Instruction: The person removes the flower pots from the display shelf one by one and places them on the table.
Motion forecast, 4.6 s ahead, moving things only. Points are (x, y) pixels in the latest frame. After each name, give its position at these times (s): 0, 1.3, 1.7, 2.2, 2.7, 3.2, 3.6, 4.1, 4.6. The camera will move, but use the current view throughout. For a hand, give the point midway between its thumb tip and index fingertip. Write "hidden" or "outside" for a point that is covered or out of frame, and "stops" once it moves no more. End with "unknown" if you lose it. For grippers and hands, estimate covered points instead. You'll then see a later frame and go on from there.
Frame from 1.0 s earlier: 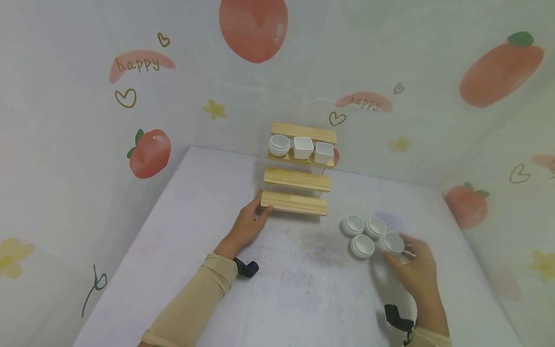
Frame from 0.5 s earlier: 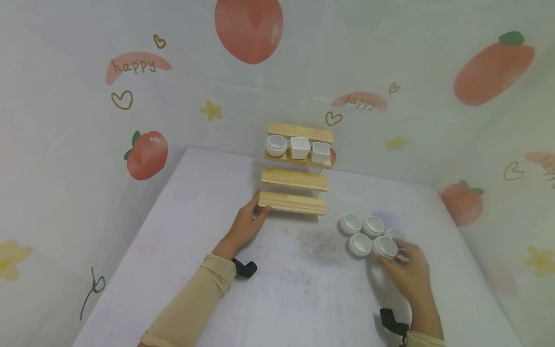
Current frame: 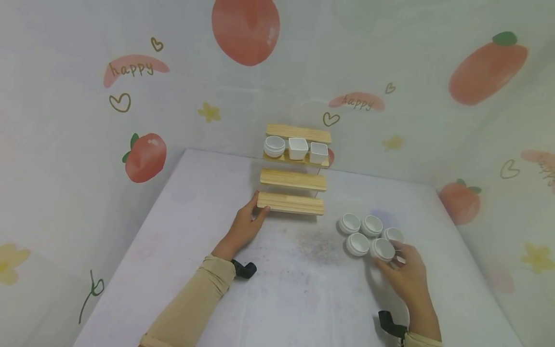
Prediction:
right hand: (382, 253) (380, 256) (376, 246) (354, 213) (345, 182) (328, 163) (320, 156) (315, 151) (314, 151)

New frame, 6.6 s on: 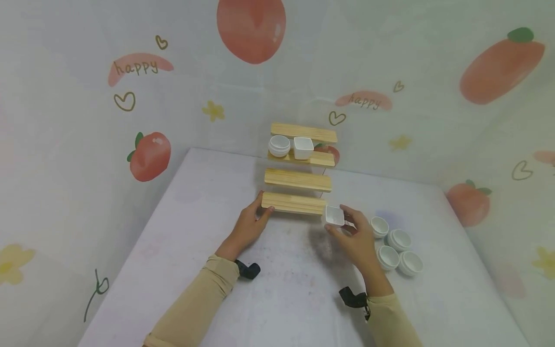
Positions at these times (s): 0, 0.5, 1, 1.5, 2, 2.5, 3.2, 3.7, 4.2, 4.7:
small square white flower pot: (334, 217) (332, 231) (333, 236) (331, 239) (330, 241) (324, 242) stops
right hand: (332, 217) (330, 233) (330, 236) (329, 240) (329, 241) (330, 233) (323, 200) (317, 179) (308, 163) (303, 150)

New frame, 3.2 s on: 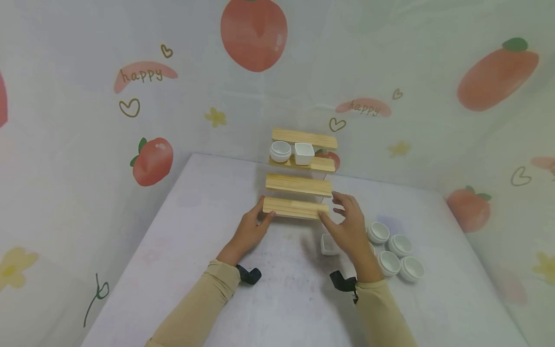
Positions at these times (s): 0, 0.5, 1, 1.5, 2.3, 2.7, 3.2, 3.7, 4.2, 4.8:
right hand: (324, 204) (318, 183) (309, 168) (303, 155) (299, 150) (300, 151) (300, 153) (300, 156) (302, 158) (303, 160)

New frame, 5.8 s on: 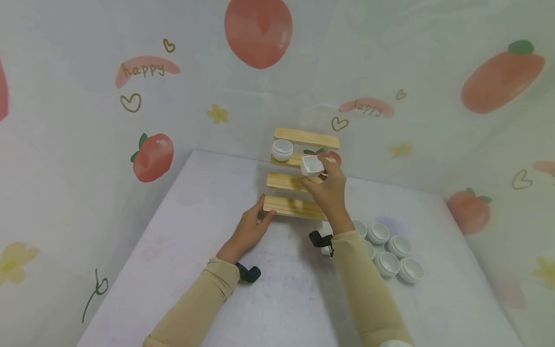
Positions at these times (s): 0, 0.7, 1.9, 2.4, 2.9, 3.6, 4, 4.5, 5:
tapered square white flower pot: (312, 166) (326, 182) (337, 234) (341, 242) (348, 252) (348, 261) stops
right hand: (308, 166) (323, 181) (335, 237) (337, 244) (345, 255) (346, 265) stops

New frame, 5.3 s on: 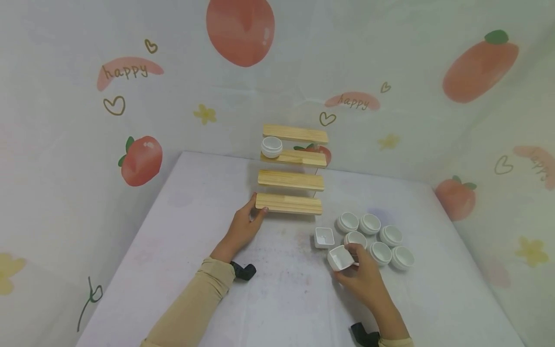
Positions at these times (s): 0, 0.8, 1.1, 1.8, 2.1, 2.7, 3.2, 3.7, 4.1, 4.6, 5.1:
right hand: (338, 263) (339, 252) (336, 237) (320, 212) (313, 203) (306, 192) (304, 180) (295, 171) (284, 163) (276, 152) (270, 147)

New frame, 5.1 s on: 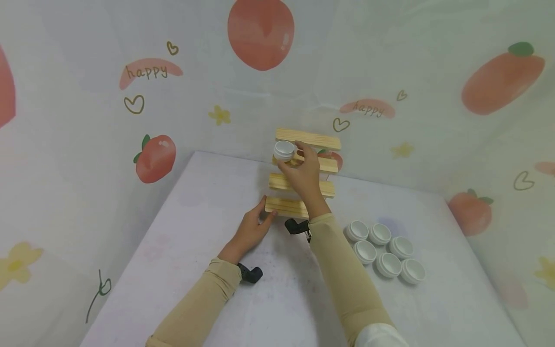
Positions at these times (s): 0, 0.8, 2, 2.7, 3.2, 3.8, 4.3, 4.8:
round white flower pot: (284, 150) (283, 150) (284, 153) (287, 159) (299, 163) (315, 184) (336, 209) (358, 234)
right hand: (283, 151) (280, 150) (280, 151) (282, 157) (294, 163) (310, 186) (334, 212) (357, 239)

